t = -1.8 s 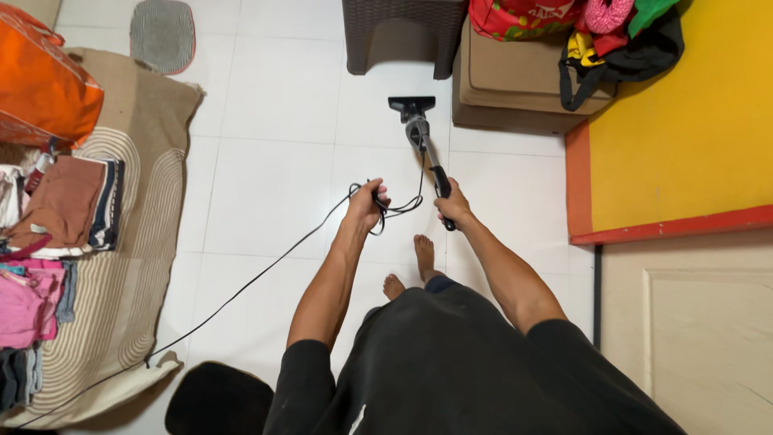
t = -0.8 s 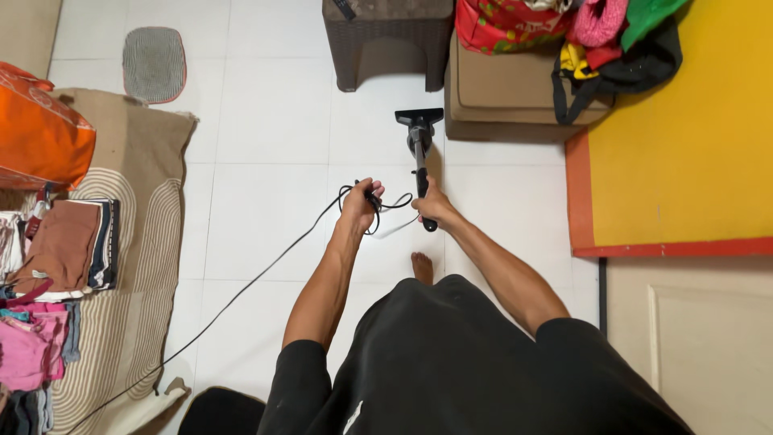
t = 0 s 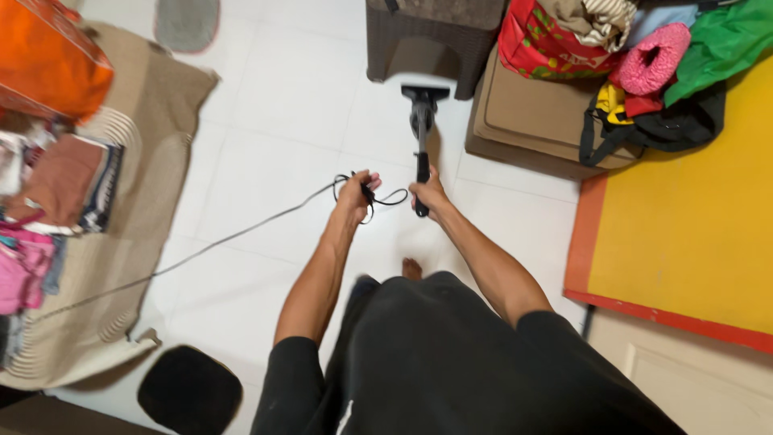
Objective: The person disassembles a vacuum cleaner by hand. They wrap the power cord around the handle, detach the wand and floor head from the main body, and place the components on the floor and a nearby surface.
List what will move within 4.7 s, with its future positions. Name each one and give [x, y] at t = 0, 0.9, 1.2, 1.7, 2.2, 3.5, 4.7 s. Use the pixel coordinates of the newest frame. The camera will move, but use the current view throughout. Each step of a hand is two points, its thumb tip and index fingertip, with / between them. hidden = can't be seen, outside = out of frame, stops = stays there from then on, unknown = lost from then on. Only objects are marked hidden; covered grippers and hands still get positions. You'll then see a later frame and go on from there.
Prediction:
black and gray stick vacuum cleaner: [422, 133] [333, 141] [320, 144] [325, 152] [341, 212] [361, 430] outside
black power cord: [367, 196] [314, 206] [298, 206] [293, 215] [308, 256] outside outside
left hand: [366, 169]/[370, 171] [309, 179]/[312, 183] [294, 177]/[295, 183] [293, 186]/[293, 190] [307, 235]/[313, 234] outside outside
right hand: [410, 188]/[429, 163] [325, 185]/[343, 164] [315, 187]/[331, 173] [337, 206]/[357, 192] [351, 258]/[370, 237] outside outside

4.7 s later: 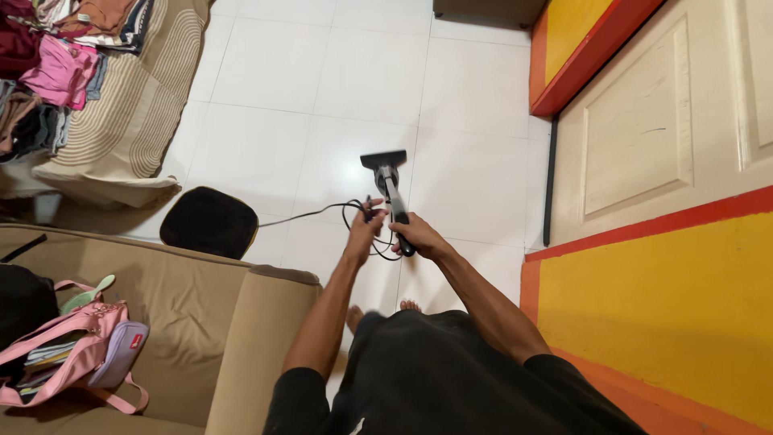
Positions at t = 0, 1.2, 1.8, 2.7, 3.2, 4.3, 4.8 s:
black and gray stick vacuum cleaner: [390, 190] [372, 196] [369, 195] [363, 199] [366, 193] [346, 136] [314, 105]
black power cord: [366, 217] [347, 211] [349, 214] [345, 222] [349, 216] [316, 164] [285, 124]
left hand: [381, 215]/[381, 201] [380, 218]/[379, 210] [381, 220]/[381, 213] [380, 220]/[383, 214] [382, 217]/[382, 211] [333, 172]/[334, 152] [299, 124]/[309, 115]
right hand: [391, 225]/[395, 229] [364, 230]/[366, 217] [367, 233]/[368, 217] [363, 238]/[364, 223] [362, 233]/[363, 216] [341, 160]/[344, 168] [288, 98]/[275, 112]

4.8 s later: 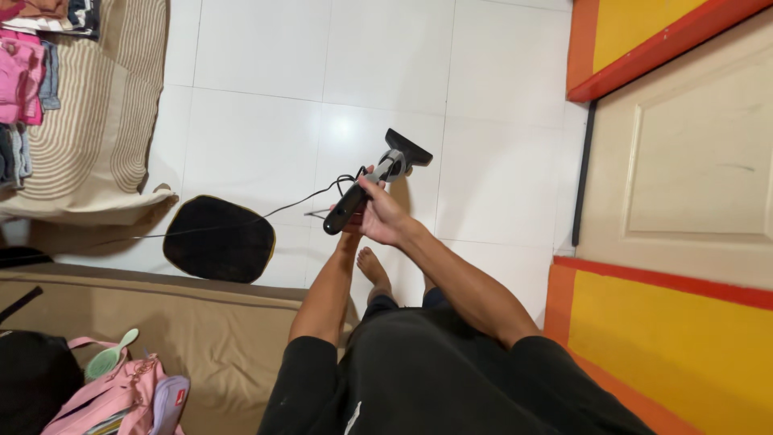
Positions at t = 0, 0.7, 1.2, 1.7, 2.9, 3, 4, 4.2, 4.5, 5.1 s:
black and gray stick vacuum cleaner: [384, 172] [403, 153] [400, 169] [403, 161] [377, 133] [353, 125] [25, 59] outside outside outside
black power cord: [342, 186] [375, 163] [378, 161] [377, 151] [332, 180] [296, 181] outside outside outside outside
left hand: [361, 189]/[368, 171] [422, 162]/[396, 142] [408, 163]/[402, 158] [397, 156]/[390, 151] [332, 150]/[334, 155] [287, 142]/[294, 150] outside outside outside outside
right hand: [362, 177]/[345, 194] [408, 158]/[400, 144] [413, 160]/[407, 142] [405, 158]/[406, 136] [383, 135]/[371, 126] [351, 126]/[347, 117] outside outside outside outside

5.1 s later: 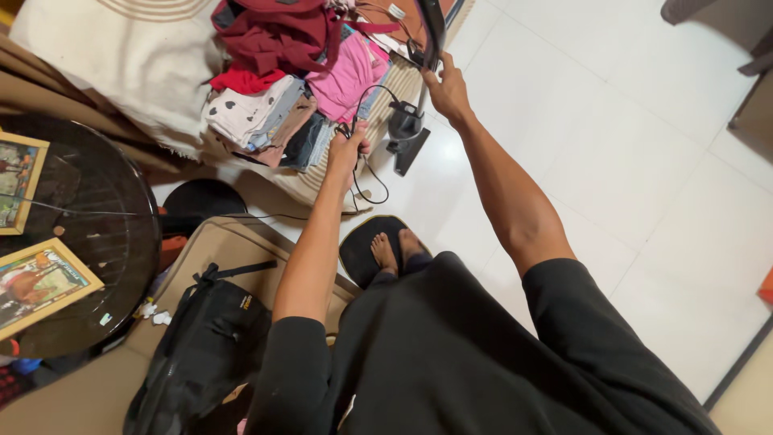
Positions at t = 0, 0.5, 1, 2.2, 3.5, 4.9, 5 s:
black and gray stick vacuum cleaner: [413, 114] [412, 108] [430, 101] [433, 139] [444, 114] stops
black power cord: [359, 147] [359, 144] [368, 132] [400, 141] [378, 117] [123, 254] [123, 254]
left hand: [360, 128]/[366, 126] [361, 127]/[366, 126] [366, 119]/[372, 117] [406, 122]/[412, 122] [381, 105]/[384, 104] outside outside
right hand: [425, 72]/[437, 53] [420, 67]/[431, 51] [446, 45]/[462, 43] [436, 153]/[435, 135] [385, 142]/[385, 109] outside outside

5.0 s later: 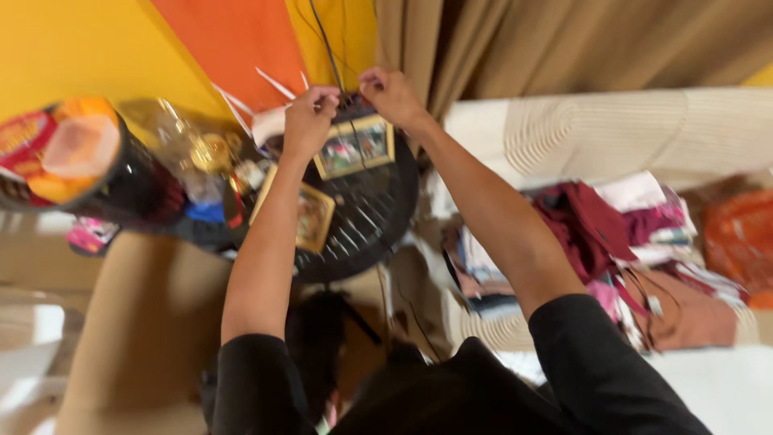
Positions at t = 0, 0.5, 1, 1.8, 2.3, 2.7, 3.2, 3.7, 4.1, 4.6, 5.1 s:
black power cord: [360, 151] [360, 151] outside [446, 89] [580, 288] [608, 392] outside outside outside outside outside
left hand: [333, 102]/[333, 95] outside outside [432, 33]/[437, 59] [646, 273]/[650, 284] [746, 400]/[750, 409] [589, 432]/outside outside outside outside outside
right hand: [365, 86]/[363, 81] outside outside [453, 8]/[438, 12] [695, 267]/[645, 235] outside outside outside outside outside outside

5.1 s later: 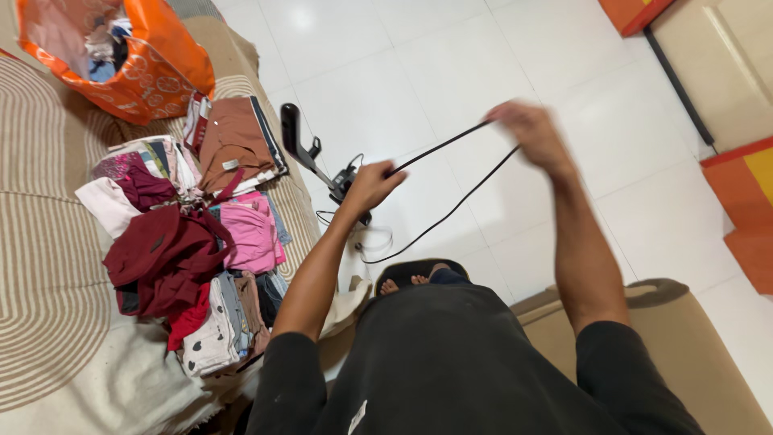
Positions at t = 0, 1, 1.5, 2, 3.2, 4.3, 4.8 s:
black power cord: [441, 145] [491, 102] [468, 114] [461, 146] [444, 133] [375, 160] [255, 102]
left hand: [404, 176]/[390, 182] [418, 164]/[414, 172] [435, 158]/[427, 162] [459, 147]/[456, 144] [418, 134]/[419, 132] [362, 162]/[365, 157] [239, 107]/[242, 117]
right hand: [500, 115]/[492, 119] [606, 54]/[598, 50] [535, 76]/[516, 73] [466, 149]/[459, 118] [463, 152]/[469, 94] [390, 162]/[391, 165] [277, 103]/[278, 109]

